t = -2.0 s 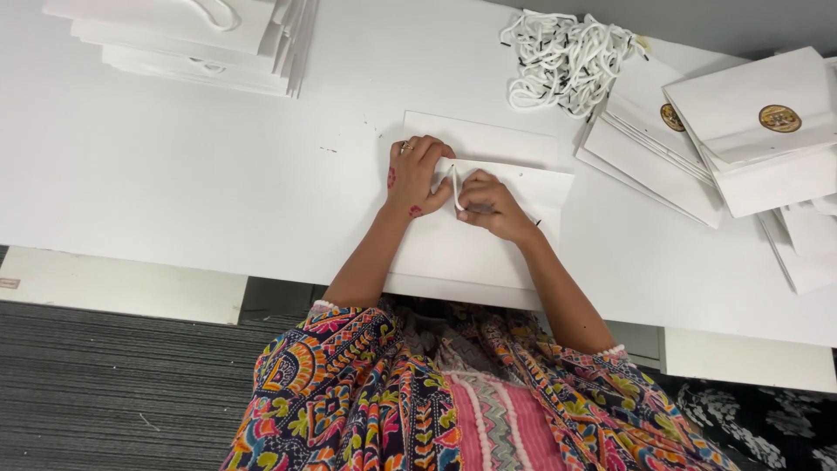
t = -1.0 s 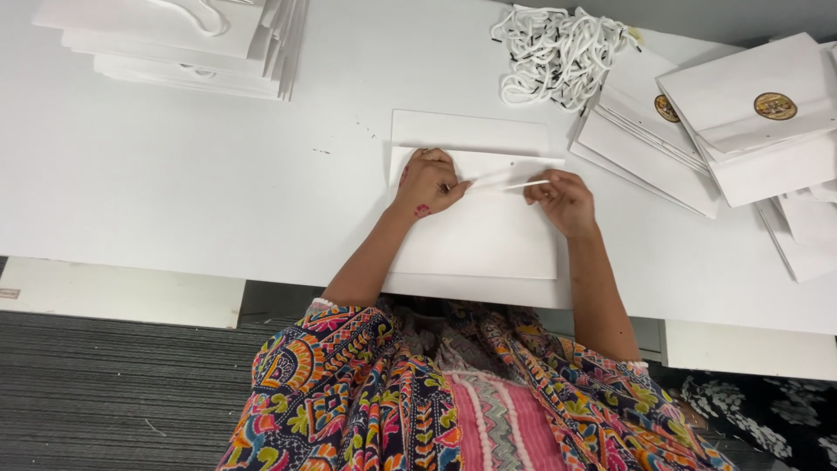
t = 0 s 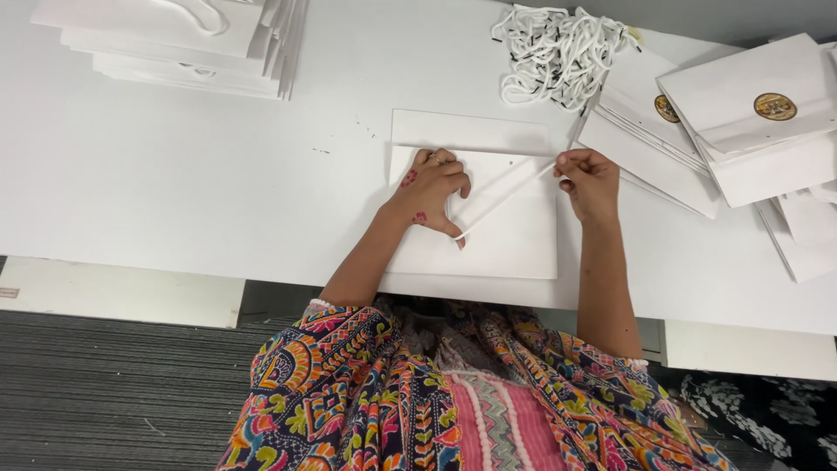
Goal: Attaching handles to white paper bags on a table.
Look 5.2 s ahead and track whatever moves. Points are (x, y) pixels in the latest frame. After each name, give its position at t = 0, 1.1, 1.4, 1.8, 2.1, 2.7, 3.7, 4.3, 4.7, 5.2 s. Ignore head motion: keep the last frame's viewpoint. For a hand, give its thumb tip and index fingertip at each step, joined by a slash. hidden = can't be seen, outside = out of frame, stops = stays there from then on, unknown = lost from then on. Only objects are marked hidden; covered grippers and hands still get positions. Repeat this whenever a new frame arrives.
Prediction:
left hand: (456, 246)/(458, 198) (498, 157)/(500, 143) (507, 170)/(503, 155) (505, 168)/(501, 157) (502, 172)/(501, 159) (503, 168)/(503, 158) (504, 188)/(500, 162) (507, 194)/(504, 164) (516, 212)/(503, 161) (521, 222)/(505, 156)
right hand: (559, 158)/(561, 160) (532, 163)/(530, 165) (531, 165)/(530, 164) (525, 171)/(528, 168) (521, 170)/(524, 166) (522, 170)/(527, 173) (519, 168)/(528, 161) (513, 165)/(520, 164) (520, 148)/(520, 151) (522, 143)/(519, 141)

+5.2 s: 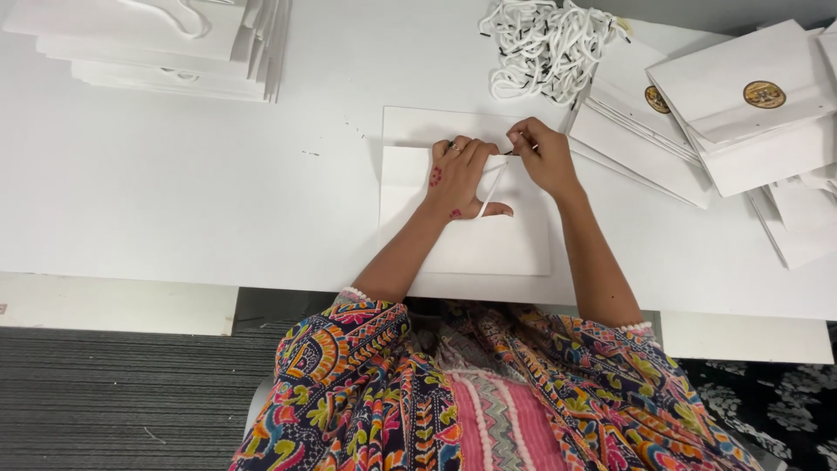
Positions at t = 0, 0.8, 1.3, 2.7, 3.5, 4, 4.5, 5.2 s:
white paper bag with logo: (466, 211) (464, 206) (467, 200) (441, 133) (424, 103) (244, 37) outside outside
white cord handle: (484, 207) (467, 243) (488, 209) (436, 216) (424, 196) (263, 86) (134, 29) (134, 29)
left hand: (514, 219)/(495, 152) (507, 268)/(511, 189) (439, 177)/(432, 148) (372, 139)/(328, 131) (408, 161)/(399, 153) (225, 64)/(207, 71) (186, 49)/(133, 84) (208, 46)/(130, 53)
right hand: (512, 139)/(509, 137) (526, 115)/(528, 133) (538, 115)/(537, 130) (497, 148)/(530, 118) (496, 137)/(530, 119) (502, 135)/(506, 120) (495, 137)/(499, 124) (488, 138)/(494, 126)

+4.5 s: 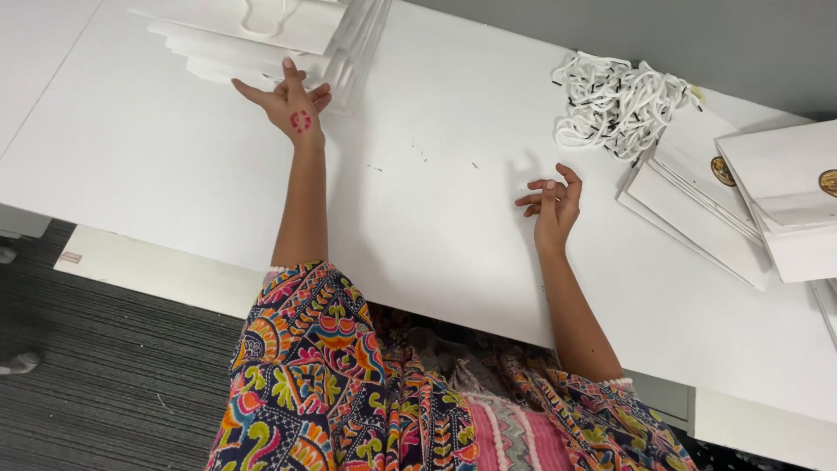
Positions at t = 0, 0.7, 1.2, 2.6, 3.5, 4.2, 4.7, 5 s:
white paper bag with logo: (789, 195) (789, 195) (789, 195) (827, 205) (552, 219) (518, 230) (515, 232) (507, 235)
white cord handle: hidden hidden hidden hidden hidden (559, 136) (555, 130) (544, 169)
left hand: (289, 59)/(236, 82) (305, 59)/(239, 55) (423, 112)/(400, 105) (505, 170)/(500, 159) (402, 120)/(432, 107) (483, 217)/(473, 168) (489, 205)/(476, 178) (488, 206)/(474, 177)
right hand: (552, 178)/(557, 167) (546, 178)/(552, 168) (538, 181)/(549, 168) (785, 220)/(786, 223) (625, 227)/(618, 204) (556, 161)/(560, 153) (563, 128)/(568, 130) (554, 160)/(543, 149)

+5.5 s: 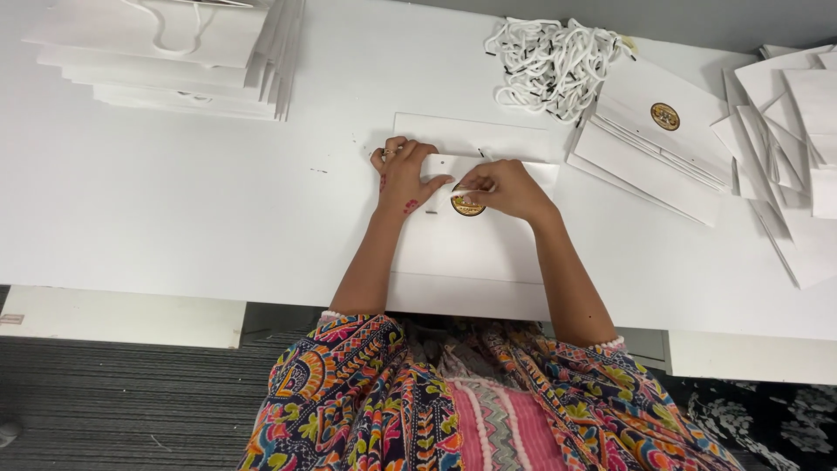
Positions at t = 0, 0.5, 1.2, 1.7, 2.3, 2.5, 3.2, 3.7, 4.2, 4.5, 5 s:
white cord handle: (468, 191) (501, 188) (469, 210) (453, 182) (508, 193) (507, 194) (507, 203) stops
left hand: (453, 183)/(435, 155) (436, 167)/(438, 157) (430, 167)/(437, 157) (434, 172)/(439, 162) (437, 174)/(439, 166) (437, 175)/(439, 168) (441, 158)/(434, 163) (436, 164)/(441, 164) (441, 165)/(437, 165) (434, 167)/(434, 164) (433, 173)/(455, 156)
right hand: (467, 199)/(464, 186) (439, 215)/(440, 211) (450, 178)/(452, 176) (447, 170)/(452, 174) (444, 170)/(450, 158) (445, 169)/(453, 169) (442, 171)/(451, 171) (444, 171)/(451, 173) (440, 173)/(451, 174) (446, 171)/(456, 162) (447, 180)/(453, 177)

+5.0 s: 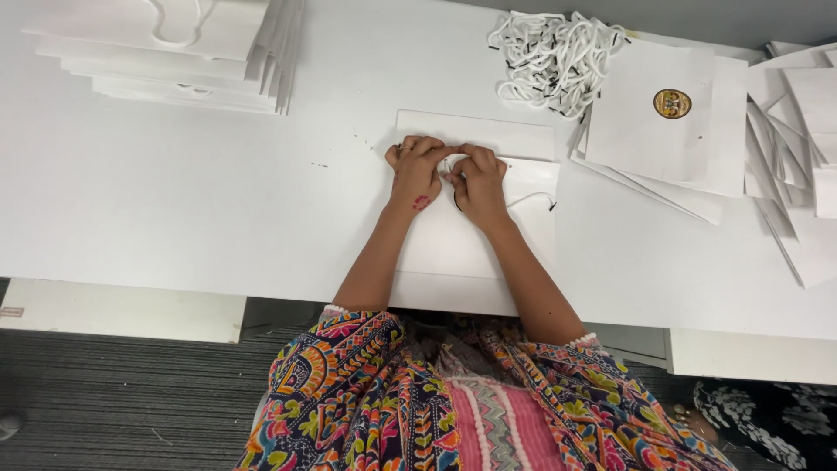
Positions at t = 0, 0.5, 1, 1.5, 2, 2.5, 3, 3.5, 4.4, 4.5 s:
white cord handle: (513, 203) (515, 200) (486, 179) (496, 218) (499, 224) (493, 239) stops
left hand: (433, 170)/(456, 153) (440, 173)/(457, 160) (458, 171)/(441, 186) (474, 237)/(491, 219) (490, 242)/(485, 208) (496, 266)/(499, 166) (493, 265)/(508, 172) (497, 261)/(507, 180) (498, 260)/(501, 195) (497, 260)/(501, 196)
right hand: (448, 177)/(454, 175) (460, 167)/(462, 169) (514, 174)/(509, 174) (549, 148)/(541, 142) (530, 151)/(529, 137) (514, 167)/(515, 160) (512, 166)/(520, 161) (513, 172)/(523, 163) (523, 171)/(516, 158) (519, 168)/(514, 161)

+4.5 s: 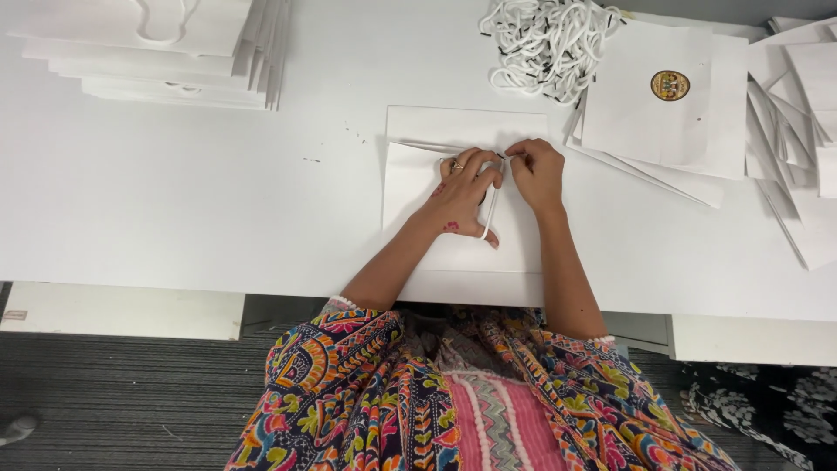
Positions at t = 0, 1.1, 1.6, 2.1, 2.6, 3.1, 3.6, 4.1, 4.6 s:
white paper bag with logo: (463, 207) (471, 208) (470, 206) (480, 210) (479, 219) (475, 230) (466, 171) stops
white cord handle: (487, 232) (489, 247) (515, 196) (509, 203) (508, 229) (504, 247) (509, 180) (446, 192) (439, 218)
white cord handle: hidden hidden hidden (560, 105) (578, 96) (586, 89) (535, 97) (527, 105) (524, 110)
left hand: (495, 251)/(497, 186) (498, 267)/(506, 218) (464, 167)/(472, 150) (445, 133)/(432, 153) (461, 161)/(434, 179) (453, 206)/(452, 173) (436, 163)/(441, 162) (434, 188)/(444, 168) (442, 176)/(437, 169)
right hand: (515, 157)/(510, 151) (516, 167)/(503, 154) (511, 160)/(505, 155) (559, 113)/(565, 97) (568, 95)/(567, 88) (601, 69)/(606, 82) (513, 111)/(507, 96) (488, 147)/(487, 142) (485, 151)/(486, 146)

